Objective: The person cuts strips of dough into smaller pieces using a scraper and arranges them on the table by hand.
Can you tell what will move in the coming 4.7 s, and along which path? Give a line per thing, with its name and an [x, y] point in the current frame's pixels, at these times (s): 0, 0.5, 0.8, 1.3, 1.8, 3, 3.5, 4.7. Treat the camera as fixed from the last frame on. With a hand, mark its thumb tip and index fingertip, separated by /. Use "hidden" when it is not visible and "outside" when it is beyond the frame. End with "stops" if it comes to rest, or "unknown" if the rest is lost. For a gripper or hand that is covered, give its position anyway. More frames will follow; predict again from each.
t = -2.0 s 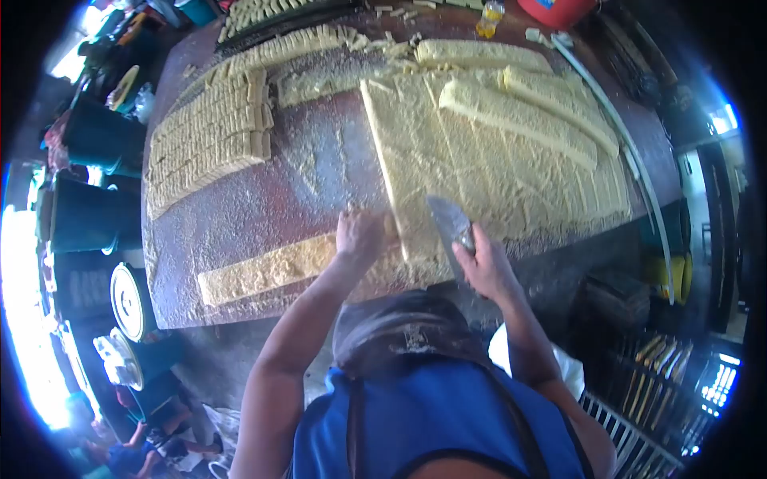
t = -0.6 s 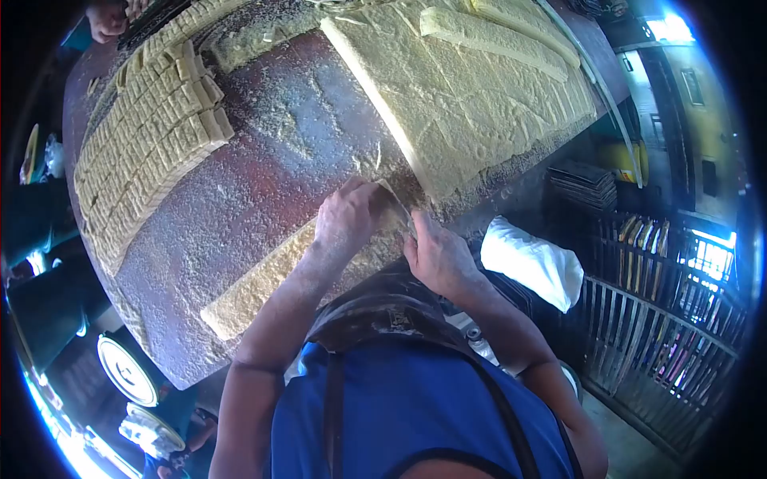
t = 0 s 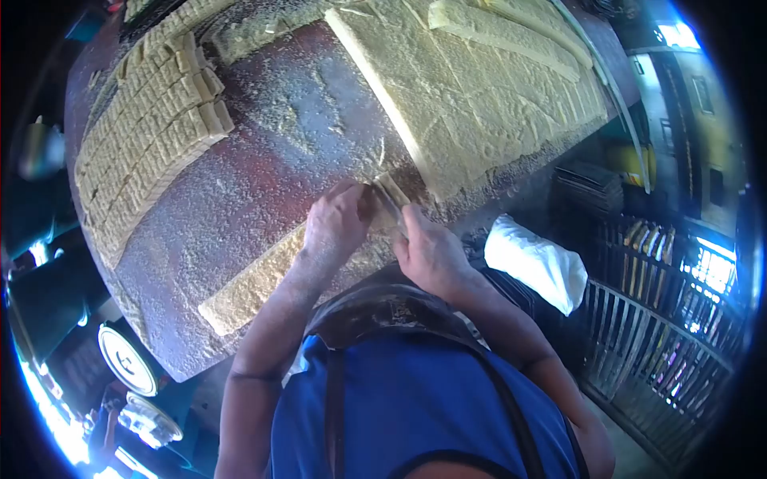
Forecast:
metal dough scraper: [391, 206] [384, 201] [367, 208] [370, 216] [361, 225] [333, 223] [331, 243] [305, 241]
long dough strip: [300, 249] [292, 251] [292, 246] [289, 250] [283, 254] [284, 253] [281, 257] [277, 259]
left hand: [370, 203]/[365, 189] [360, 211]/[356, 195] [357, 210]/[355, 194] [349, 218]/[348, 205] [337, 221]/[337, 210] [317, 239]/[317, 221] [308, 243]/[308, 227] [290, 255]/[291, 238]
right hand: [398, 236]/[409, 218] [391, 227]/[401, 208] [374, 227]/[385, 212] [373, 242]/[383, 227] [365, 251]/[378, 236] [340, 253]/[351, 237] [336, 266]/[348, 252] [309, 259]/[319, 244]

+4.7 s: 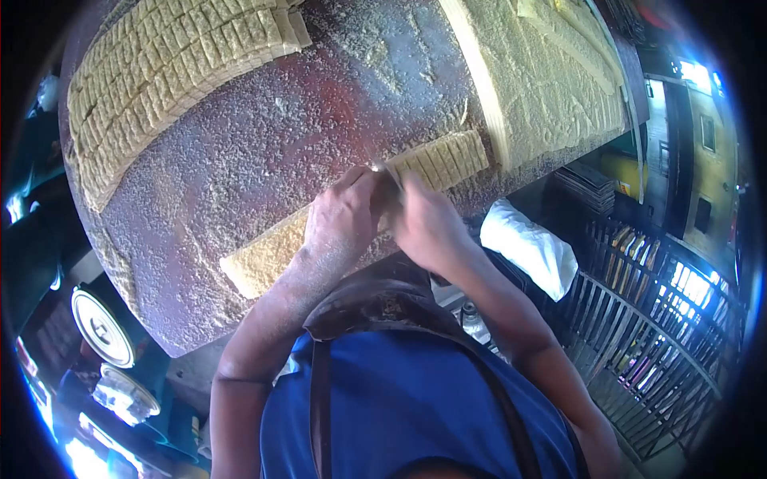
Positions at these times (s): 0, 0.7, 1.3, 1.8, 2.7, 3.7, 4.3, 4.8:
metal dough scraper: [389, 186] [369, 173] [362, 182] [383, 211] [359, 221] [343, 242] [334, 248] [315, 249]
long dough strip: [352, 204] [347, 208] [346, 209] [355, 209] [338, 213] [339, 215] [331, 219] [326, 222]
left hand: [371, 200]/[376, 180] [361, 205]/[365, 192] [349, 217]/[356, 202] [348, 218]/[347, 195] [331, 225]/[333, 207] [307, 236]/[311, 214] [300, 245]/[301, 220] [290, 250]/[287, 224]
right hand: [392, 207]/[405, 192] [379, 203]/[392, 190] [365, 220]/[380, 198] [391, 247]/[404, 227] [359, 251]/[372, 233] [351, 280]/[364, 258] [342, 290]/[357, 259] [325, 289]/[340, 263]

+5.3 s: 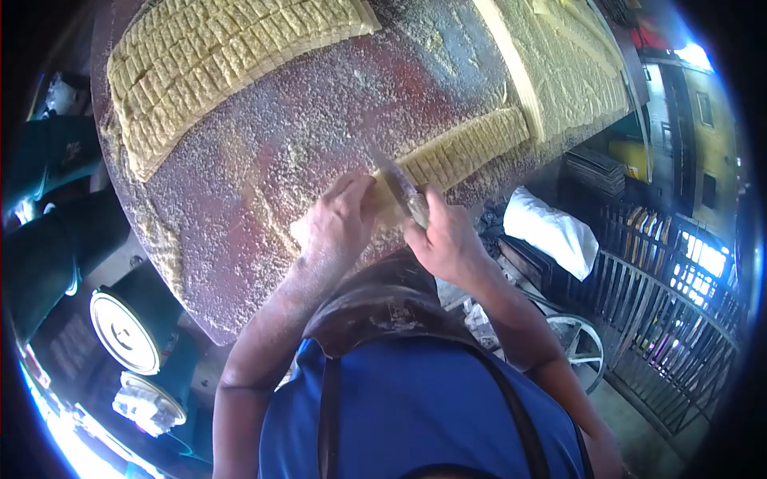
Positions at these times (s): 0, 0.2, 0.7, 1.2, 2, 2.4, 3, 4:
metal dough scraper: [403, 189] [399, 209] [389, 211] [381, 196] [368, 228] [353, 213] [351, 230] [333, 208]
long dough strip: [411, 172] [412, 173] [409, 178] [406, 173] [400, 181] [410, 181] [402, 187] [403, 187]
left hand: [368, 203]/[370, 178] [368, 205]/[370, 183] [359, 215]/[357, 189] [347, 215]/[349, 193] [331, 226]/[337, 209] [338, 228]/[336, 206] [323, 230]/[324, 206] [325, 233]/[325, 211]
right hand: [408, 221]/[419, 198] [409, 251]/[419, 218] [395, 248]/[407, 222] [387, 235]/[399, 211] [373, 264]/[385, 236] [351, 244]/[364, 198] [355, 271]/[371, 239] [341, 243]/[355, 215]

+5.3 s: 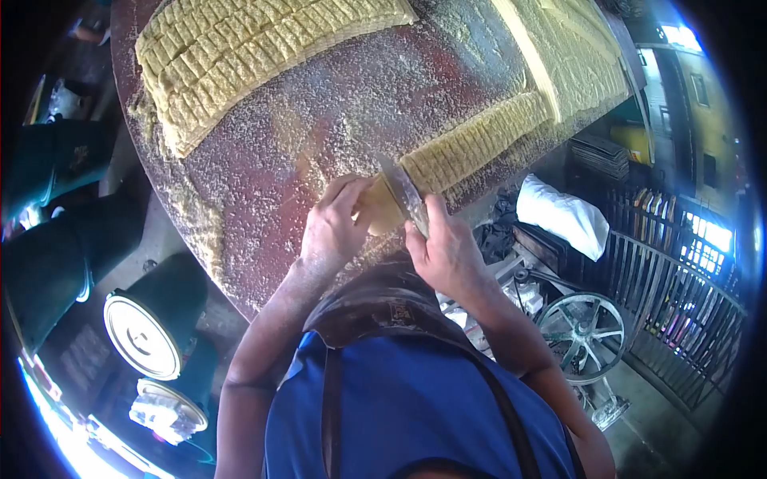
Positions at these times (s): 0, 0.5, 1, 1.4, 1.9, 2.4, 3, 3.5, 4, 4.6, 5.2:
metal dough scraper: [405, 195] [378, 188] [387, 218] [383, 204] [366, 208] [406, 191] [530, 176] [516, 173] [491, 152] [324, 260] [435, 110]
small dough end piece: hidden hidden hidden hidden hidden hidden [343, 212] [321, 213] [298, 233] stops
left hand: [369, 207]/[369, 182] [368, 207]/[367, 186] [357, 208]/[357, 188] [356, 208]/[353, 188] [347, 205]/[346, 193] [352, 212]/[347, 192] [355, 222]/[348, 197] [308, 219]/[299, 212] [303, 244]/[294, 247] [309, 254]/[292, 241] [293, 249]/[271, 241]
right hand: [408, 227]/[421, 206] [376, 216]/[389, 200] [388, 250]/[402, 230] [384, 232]/[399, 213] [364, 234]/[377, 215] [413, 213]/[418, 193] [528, 182]/[530, 175] [516, 181]/[520, 175] [491, 159]/[493, 152] [341, 269]/[341, 244] [425, 111]/[427, 98]

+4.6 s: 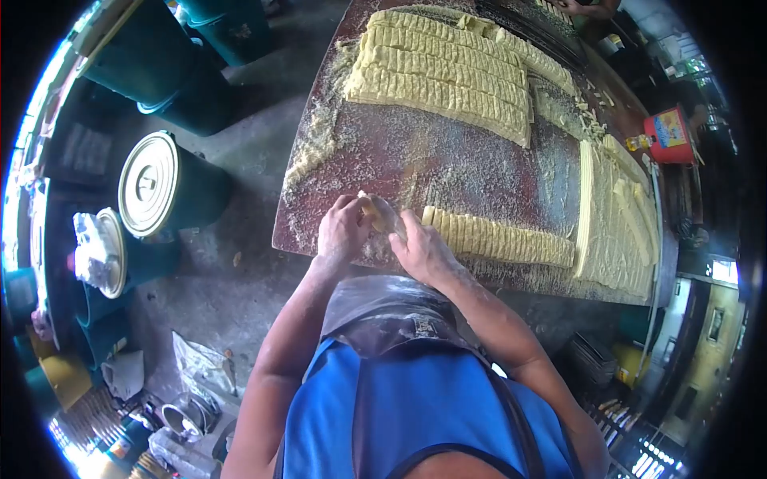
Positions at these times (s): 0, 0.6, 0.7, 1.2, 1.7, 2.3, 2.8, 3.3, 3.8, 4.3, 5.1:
metal dough scraper: [388, 220] [511, 190] [554, 211] [607, 241] [608, 248] stops
long dough strip: [500, 241] [500, 241] [500, 241] [500, 241] [500, 241] [500, 241] [497, 247] [442, 155] [439, 135] [456, 134] [456, 134]
small dough end piece: [370, 212] [371, 209] [371, 209] [371, 214] [433, 211] [508, 210] [463, 217] [427, 129] [412, 107] hidden hidden
left hand: [369, 220]/[366, 204] [364, 208]/[355, 191] [365, 209]/[357, 196] [378, 205]/[361, 199] [459, 184]/[451, 179] [531, 222]/[528, 202] [448, 266]/[448, 216] [401, 166]/[378, 121] [355, 125]/[329, 103] [413, 154]/[405, 144] unknown
right hand: [391, 236]/[403, 224] [506, 187]/[509, 184] [549, 206]/[553, 204] [599, 241]/[607, 231] [564, 230]/[561, 218] [618, 178]/[604, 172] [542, 271]/[564, 240] [503, 185]/[535, 158] [511, 205]/[535, 185] [564, 263]/[571, 261] unknown

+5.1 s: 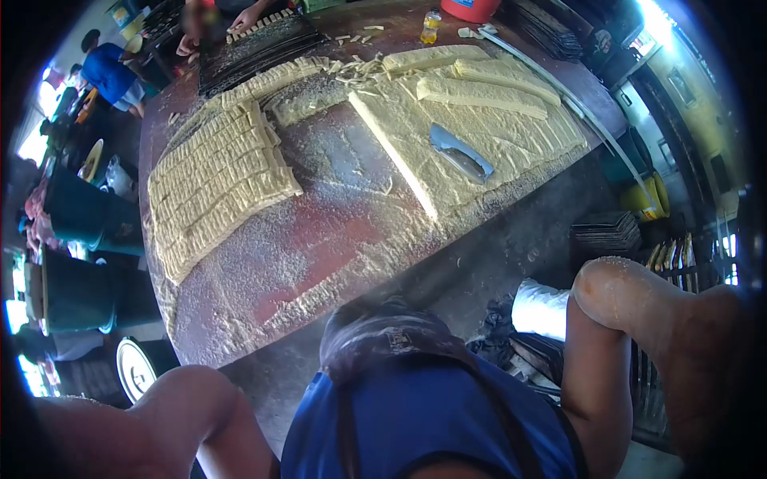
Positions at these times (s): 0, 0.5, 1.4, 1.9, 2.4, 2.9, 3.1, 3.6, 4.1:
long dough strip: [407, 148] [407, 148] [407, 148] [401, 148] [402, 147] [382, 142] [355, 202] [342, 251] [345, 254]

